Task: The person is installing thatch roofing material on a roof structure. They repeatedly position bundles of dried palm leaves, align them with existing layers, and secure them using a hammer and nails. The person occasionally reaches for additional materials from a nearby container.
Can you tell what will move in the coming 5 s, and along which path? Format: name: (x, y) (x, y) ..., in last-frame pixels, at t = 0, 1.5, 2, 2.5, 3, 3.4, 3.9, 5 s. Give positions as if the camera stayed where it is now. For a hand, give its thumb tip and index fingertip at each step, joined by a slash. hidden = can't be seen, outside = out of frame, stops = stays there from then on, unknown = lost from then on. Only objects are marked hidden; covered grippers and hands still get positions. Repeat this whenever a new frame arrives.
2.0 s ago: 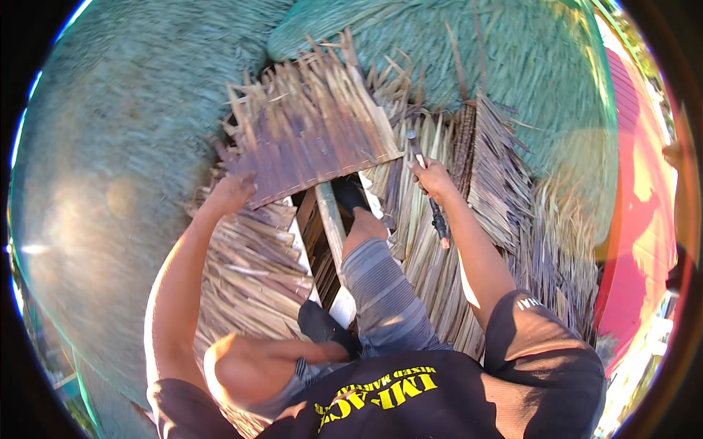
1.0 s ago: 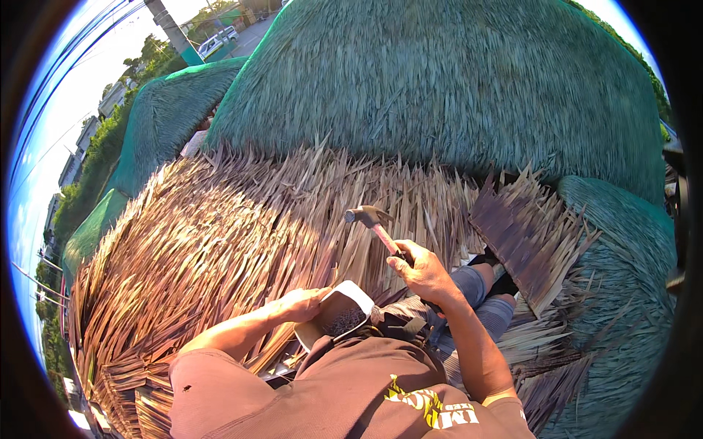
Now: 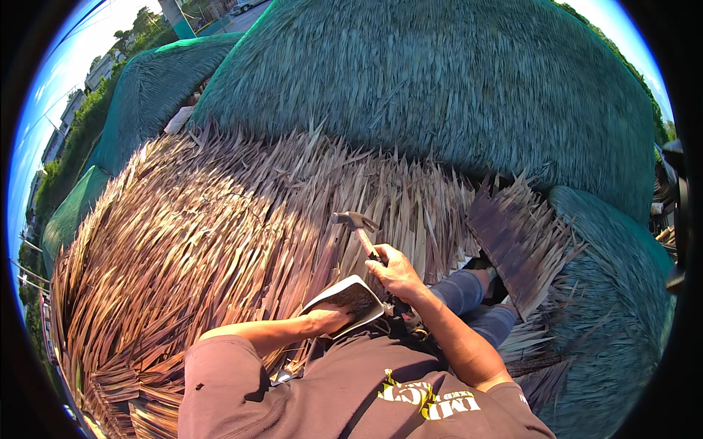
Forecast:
claw hammer: (369, 248) (531, 302) (502, 377) (494, 383) (501, 381) (499, 380) (536, 361) (532, 291)
white plastic nail container: (345, 306) hidden hidden hidden hidden hidden hidden (404, 279)
palm thatch panel: (525, 395) (525, 395) (525, 395) (523, 390) (522, 391) (529, 388) (543, 369) (527, 249)
left hand: (345, 325)/(351, 319) (513, 309)/(522, 306) (534, 353)/(533, 351) (520, 353)/(516, 353) (512, 356)/(510, 355) (512, 374)/(510, 374) (543, 332)/(544, 329) (506, 250)/(504, 249)
right hand: (368, 263)/(370, 252) (539, 302)/(529, 306) (510, 371)/(508, 370) (500, 376)/(492, 387) (500, 377)/(495, 384) (503, 371)/(499, 371) (540, 350)/(536, 351) (530, 278)/(529, 282)

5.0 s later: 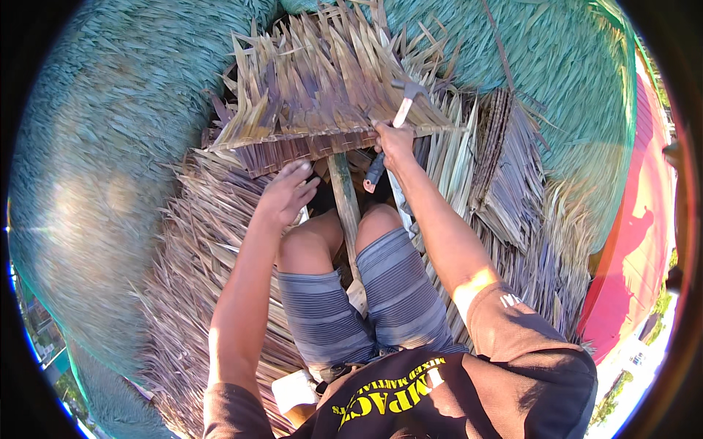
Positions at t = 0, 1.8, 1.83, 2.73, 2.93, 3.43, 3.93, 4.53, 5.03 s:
claw hammer: (394, 128) (407, 172) (407, 173) (404, 170) (404, 173) (419, 143) (436, 152) (360, 110) (316, 150)
palm thatch panel: (330, 93) (340, 116) (340, 116) (342, 125) (337, 126) (335, 129) (333, 129) (315, 119) (315, 119)
handful of nails: hidden hidden hidden hidden hidden hidden hidden (352, 121) (308, 159)
left hand: (306, 168)/(304, 164) (333, 167)/(329, 166) (339, 166)/(335, 165) (379, 157)/(375, 151) (368, 164)/(364, 167) (357, 157)/(353, 159) (360, 157)/(358, 160) (339, 127)/(337, 115) (298, 163)/(296, 156)
right hand: (373, 122)/(379, 125) (404, 171)/(409, 175) (404, 172)/(409, 176) (400, 172)/(408, 176) (402, 175)/(409, 179) (412, 154)/(417, 158) (410, 157)/(414, 154) (363, 90)/(354, 103) (320, 132)/(313, 145)

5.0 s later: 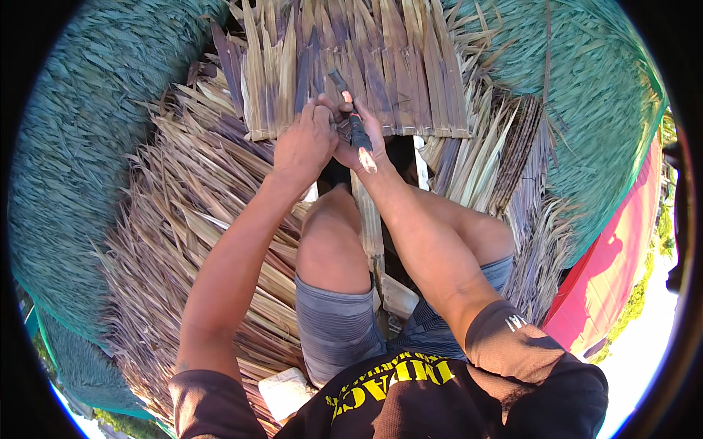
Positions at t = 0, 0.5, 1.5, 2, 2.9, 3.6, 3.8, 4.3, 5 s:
claw hammer: (351, 115) (366, 154) (333, 140) (333, 111) (496, 167) (574, 118) (532, 179) (483, 213) (508, 229)
palm thatch panel: (529, 176) (529, 176) (529, 176) (529, 176) (529, 176) (529, 176) (529, 176) (529, 195) (535, 186)
handful of nails: (338, 124) hidden hidden hidden (477, 169) hidden hidden hidden hidden
left hand: (324, 127)/(323, 117) (284, 135)/(282, 128) (301, 138)/(302, 130) (291, 137)/(296, 117) (475, 184)/(479, 176) (568, 144)/(568, 137) (528, 172)/(524, 164) (485, 208)/(483, 203) (511, 163)/(504, 158)
right hand: (359, 93)/(351, 109) (364, 133)/(357, 150) (330, 146)/(344, 149) (326, 127)/(338, 125) (516, 125)/(507, 136) (582, 94)/(572, 102) (537, 160)/(533, 166) (493, 201)/(486, 207) (518, 203)/(507, 213)

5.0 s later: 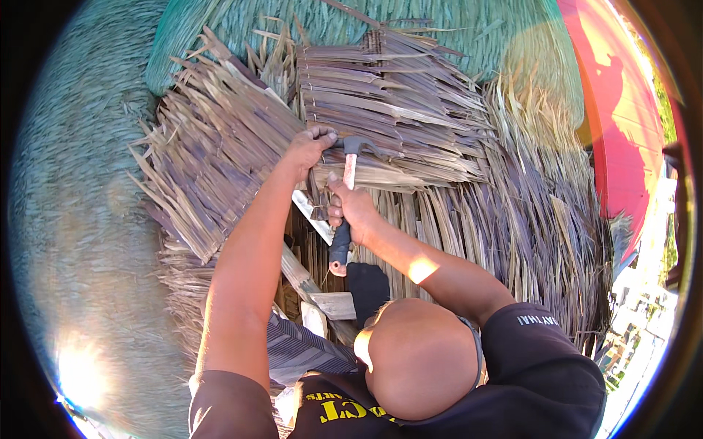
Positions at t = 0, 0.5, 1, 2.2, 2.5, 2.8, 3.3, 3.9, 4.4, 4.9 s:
claw hammer: (346, 198) (254, 87) (280, 147) (308, 169) (300, 183) (301, 183) (311, 188) (300, 189) (309, 199) (263, 192)
palm thatch panel: (384, 119) (205, 128) (219, 172) (240, 187) (241, 184) (241, 184) (242, 186) (242, 185) (230, 187) (230, 187)
left hand: (330, 134)/(331, 133) (179, 209)/(185, 196) (193, 261)/(200, 254) (287, 187)/(284, 184) (288, 185)/(283, 184) (287, 187)/(284, 185) (268, 199)/(271, 199) (271, 200)/(271, 202) (275, 199)/(283, 202) (241, 220)/(234, 213)
right hand: (331, 171)/(331, 187) (246, 107)/(247, 86) (265, 152)/(273, 143) (296, 174)/(306, 171) (294, 187)/(307, 188) (293, 184)/(308, 186) (305, 187)/(318, 189) (289, 193)/(299, 190) (294, 186)/(302, 197) (262, 171)/(250, 181)

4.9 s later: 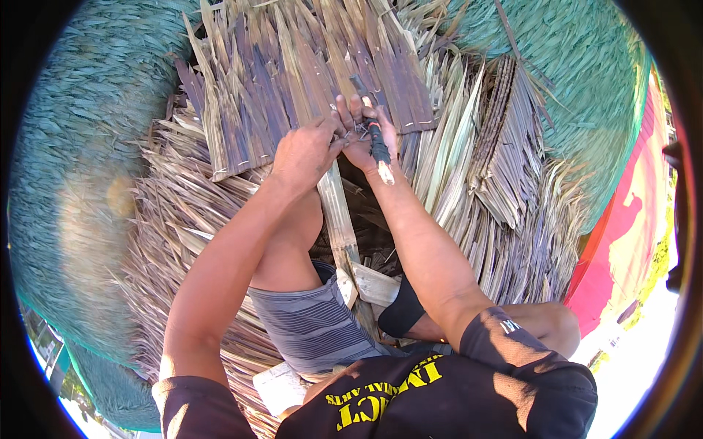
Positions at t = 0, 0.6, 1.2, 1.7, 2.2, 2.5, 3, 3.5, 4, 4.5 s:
claw hammer: (373, 128) (318, 132) (316, 164) (300, 162) (290, 164) (281, 147) (305, 162) (419, 163) (454, 169) (463, 183)
handful of nails: (356, 134) (305, 141) hidden hidden hidden hidden hidden (403, 163) (443, 168) hidden
left hand: (342, 145)/(336, 131) (291, 149)/(289, 142) (241, 154)/(242, 146) (272, 162)/(270, 156) (267, 164)/(266, 154) (264, 163)/(258, 144) (263, 162)/(261, 145) (387, 165)/(400, 153) (433, 167)/(437, 156) (440, 162)/(444, 156)
right hand: (381, 106)/(375, 109) (324, 107)/(317, 116) (301, 148)/(306, 166) (295, 166)/(310, 171) (286, 163)/(299, 166) (273, 153)/(287, 156) (292, 162)/(307, 170) (425, 126)/(419, 149) (466, 146)/(460, 151) (478, 173)/(469, 172)

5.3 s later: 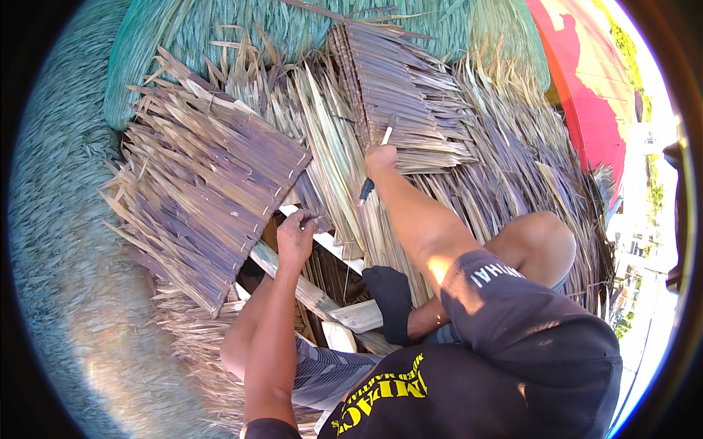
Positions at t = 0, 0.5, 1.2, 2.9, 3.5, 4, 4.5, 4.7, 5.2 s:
claw hammer: (380, 154) (315, 207) (252, 149) (309, 206) (318, 209) (292, 191) (315, 220) (307, 220) (268, 258)
palm thatch panel: (404, 101) (349, 118) (176, 187) (236, 221) (235, 218) (236, 223) (233, 218) stops
left hand: (313, 220)/(312, 216) (304, 144)/(306, 141) (181, 306)/(184, 296) (291, 213)/(286, 212) (283, 225)/(283, 230) (274, 229)/(273, 229) (277, 227)/(281, 227) (291, 230)/(292, 228) (247, 262)/(249, 260)
right hand: (374, 144)/(376, 153) (299, 184)/(303, 200) (227, 151)/(235, 135) (302, 208)/(316, 211) (311, 212)/(326, 214) (291, 207)/(300, 202) (297, 218)/(308, 212) (289, 202)/(295, 218) (245, 244)/(254, 259)

